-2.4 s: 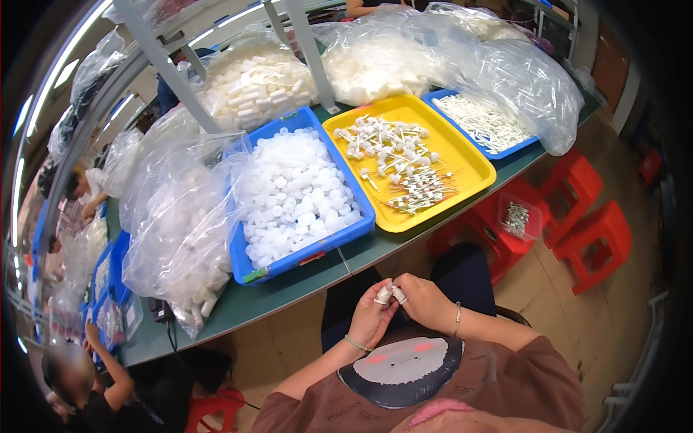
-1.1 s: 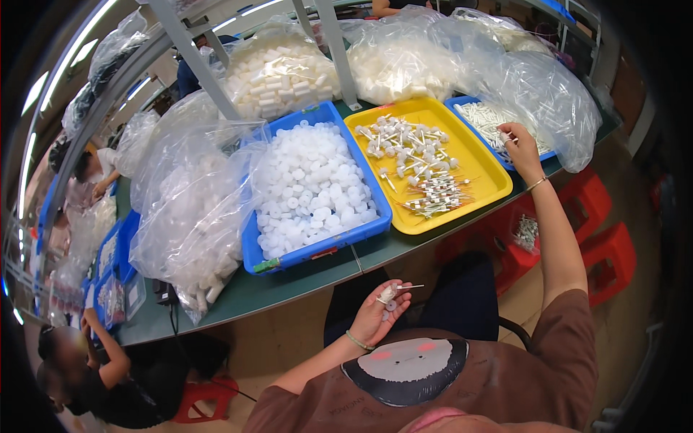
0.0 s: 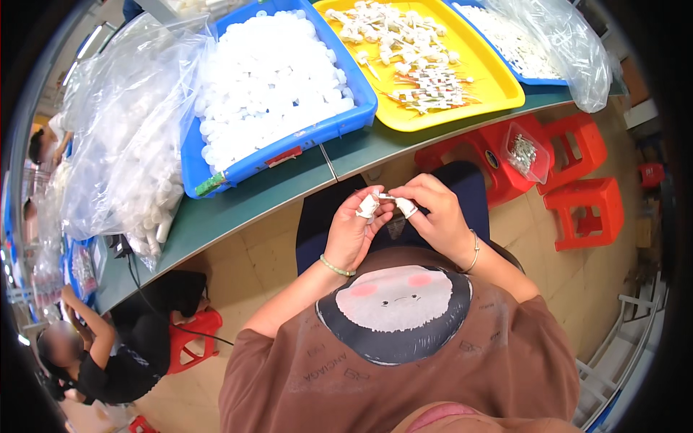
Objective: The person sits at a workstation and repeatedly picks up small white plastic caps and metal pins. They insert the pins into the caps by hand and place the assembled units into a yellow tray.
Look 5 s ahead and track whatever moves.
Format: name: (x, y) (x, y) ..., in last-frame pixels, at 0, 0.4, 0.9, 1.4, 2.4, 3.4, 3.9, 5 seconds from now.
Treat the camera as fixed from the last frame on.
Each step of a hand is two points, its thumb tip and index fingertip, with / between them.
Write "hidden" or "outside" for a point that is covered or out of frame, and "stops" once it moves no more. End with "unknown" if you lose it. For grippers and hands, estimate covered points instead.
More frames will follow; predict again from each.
translucent white round cap: hidden hidden hidden hidden hidden (382, 216) (395, 204) (389, 189)
metal pin with wire leads: hidden hidden hidden hidden hidden hidden (404, 101) (403, 192)
left hand: (371, 198)/(380, 190) (371, 201)/(381, 191) (377, 217)/(387, 214) (391, 223)/(394, 229) (400, 179)/(398, 184) (385, 215)/(389, 208) (392, 202)/(402, 190) (373, 192)/(382, 186)
right hand: (405, 205)/(398, 194) (400, 209)/(396, 199) (485, 48)/(481, 32) (402, 230)/(401, 224) (374, 240)/(366, 227) (456, 89)/(452, 78) (414, 104)/(411, 98) (411, 201)/(416, 190)

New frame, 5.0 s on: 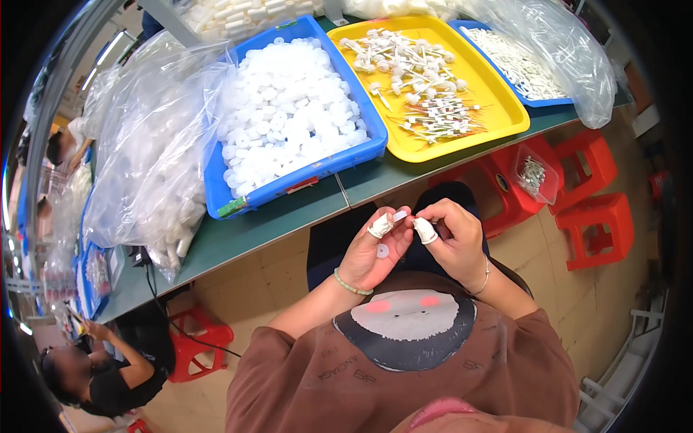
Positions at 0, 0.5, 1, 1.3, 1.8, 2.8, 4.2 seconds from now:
thin white sleeve tube: hidden hidden hidden hidden hidden (527, 79) (420, 218)
left hand: (385, 218)/(393, 212) (388, 218)/(400, 200) (392, 219)/(399, 202) (395, 222)/(400, 205) (392, 220)/(397, 205) (400, 221)/(405, 216) (385, 220)/(388, 204)
right hand: (419, 227)/(425, 217) (413, 226)/(421, 219) (416, 222)/(423, 215) (410, 227)/(417, 220) (417, 219)/(419, 215) (529, 84)/(528, 75) (433, 227)/(426, 215)

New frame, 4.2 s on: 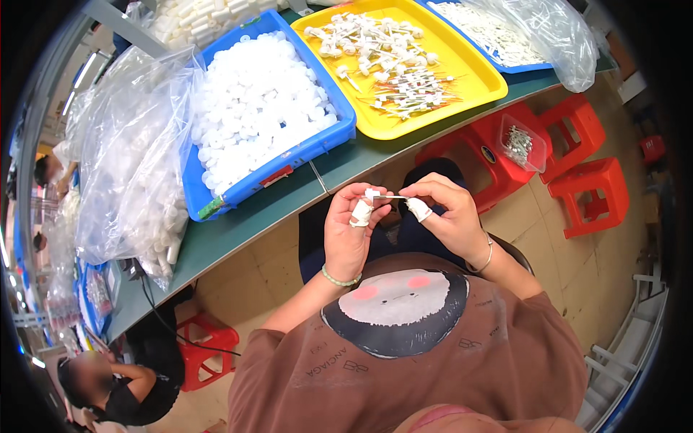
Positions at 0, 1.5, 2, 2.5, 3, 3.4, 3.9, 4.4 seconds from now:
translucent white round cap: (369, 195) (408, 62) hidden hidden hidden hidden hidden hidden
translucent white round cap: hidden hidden (382, 217) (395, 205) (389, 199) stops
metal pin with wire leads: hidden hidden hidden (399, 44) (409, 195) (406, 197) (405, 196) (404, 204)
left hand: (366, 203)/(367, 187) (364, 201)/(376, 197) (376, 208)/(389, 202) (386, 207)/(398, 191) (377, 203)/(386, 184) (371, 205)/(380, 186) (374, 206)/(383, 186) (377, 206)/(383, 189)
right hand: (417, 205)/(408, 193) (428, 63)/(417, 57) (405, 71)/(401, 70) (411, 50)/(409, 47) (412, 207)/(413, 189) (411, 207)/(407, 199) (406, 208)/(409, 200) (404, 209)/(409, 200)

